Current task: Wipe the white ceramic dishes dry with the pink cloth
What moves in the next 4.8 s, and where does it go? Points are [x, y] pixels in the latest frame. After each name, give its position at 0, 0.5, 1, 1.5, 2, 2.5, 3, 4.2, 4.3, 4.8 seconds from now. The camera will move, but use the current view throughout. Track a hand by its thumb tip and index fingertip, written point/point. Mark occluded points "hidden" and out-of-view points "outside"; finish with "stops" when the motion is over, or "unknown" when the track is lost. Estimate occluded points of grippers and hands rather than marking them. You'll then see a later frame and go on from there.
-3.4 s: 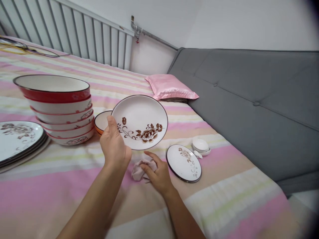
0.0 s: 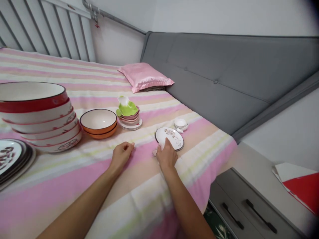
small white plate with pale floral pattern: [169, 138] [166, 138] [136, 148] [136, 150] [135, 153] [135, 154] [137, 153] stops
pink cloth: [157, 151] [154, 151] [132, 166] [144, 125] [129, 139] [131, 143] [134, 147] [150, 175] [150, 175] [147, 165]
left hand: [136, 141]/[133, 150] [133, 139]/[133, 145] [126, 134]/[129, 137] [124, 133]/[127, 135] [121, 135]/[126, 138] [121, 135]/[127, 138] [128, 141]/[128, 138] stops
right hand: [160, 145]/[163, 139] [159, 146]/[158, 143] [132, 166]/[129, 159] [145, 120]/[148, 119] [133, 143]/[129, 142] [129, 144]/[127, 141] [132, 151]/[132, 144] [148, 165]/[142, 166] [149, 164]/[145, 166] [145, 174]/[144, 158]

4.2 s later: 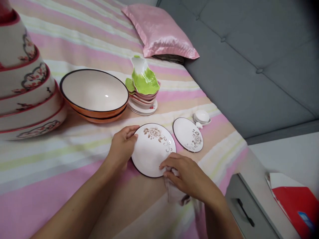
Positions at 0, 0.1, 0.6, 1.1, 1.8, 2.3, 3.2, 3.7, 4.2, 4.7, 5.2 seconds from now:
small white plate with pale floral pattern: [154, 150] [154, 150] [154, 149] [154, 148] [148, 144] [146, 148] stops
pink cloth: [175, 191] [176, 191] [168, 172] [172, 147] [178, 113] [134, 126] [147, 126] [158, 128] [144, 124] [149, 134] [147, 131]
left hand: [144, 133]/[142, 127] [143, 134]/[142, 127] [144, 134]/[141, 126] [143, 134]/[142, 125] [134, 129]/[133, 121] [122, 123]/[124, 117] [120, 121]/[128, 120] [121, 121]/[129, 121] [125, 122]/[131, 121] stops
right hand: [169, 172]/[160, 172] [171, 172]/[166, 174] [163, 183]/[165, 161] unknown

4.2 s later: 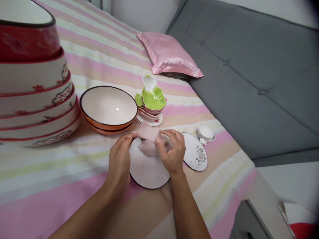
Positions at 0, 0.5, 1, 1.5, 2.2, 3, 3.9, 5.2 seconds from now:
pink cloth: [151, 138] [154, 148] [153, 145] [153, 144] [151, 143] [139, 149] [144, 145] [145, 182]
right hand: [159, 140]/[160, 133] [152, 149]/[153, 143] [153, 146]/[147, 141] [150, 143]/[149, 136] [148, 145]/[152, 137] [144, 158]/[131, 155] [151, 152]/[141, 145] [145, 167]/[131, 167]

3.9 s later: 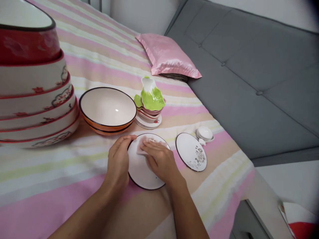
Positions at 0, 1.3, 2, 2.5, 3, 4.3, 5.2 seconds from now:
pink cloth: [144, 146] [144, 182] [161, 155] [174, 150] [156, 159] [166, 156] [169, 145]
left hand: [132, 138]/[135, 137] [132, 138]/[136, 137] [148, 145]/[146, 136] [161, 161]/[163, 158] [155, 146]/[158, 141] [156, 149]/[155, 145] [157, 150]/[158, 127]
right hand: [150, 153]/[140, 146] [145, 167]/[130, 168] [174, 136]/[167, 129] [196, 135]/[181, 123] [186, 134]/[172, 124] [192, 166]/[188, 130] [176, 157]/[191, 124]

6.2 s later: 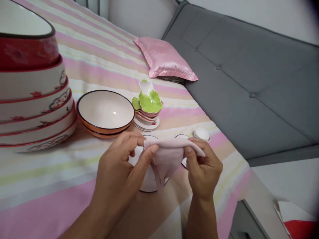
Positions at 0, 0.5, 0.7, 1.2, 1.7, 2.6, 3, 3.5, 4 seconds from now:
pink cloth: [168, 155] [169, 149] [172, 143] [174, 146] [170, 157] [155, 153] [149, 151] [148, 144] [141, 171]
left hand: [153, 149]/[151, 149] [155, 144]/[145, 139] [161, 152]/[150, 149] [162, 162]/[153, 161] [154, 152]/[152, 154] [139, 141]/[136, 141] [141, 141]/[135, 139] [137, 139]/[133, 138] unknown
right hand: [187, 146]/[185, 145] [189, 144]/[186, 149] [195, 142]/[190, 147] [200, 142]/[193, 148] [200, 138]/[187, 137] [167, 143]/[169, 143] [148, 164]/[145, 150] [152, 152]/[147, 138] [149, 178]/[127, 171]

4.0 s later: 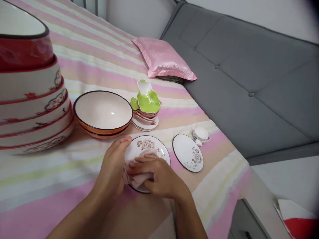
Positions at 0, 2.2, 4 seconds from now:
pink cloth: [139, 171] [148, 144] [149, 144]
right hand: [148, 179]/[125, 172] [155, 153]/[150, 139] [156, 151]/[150, 139]

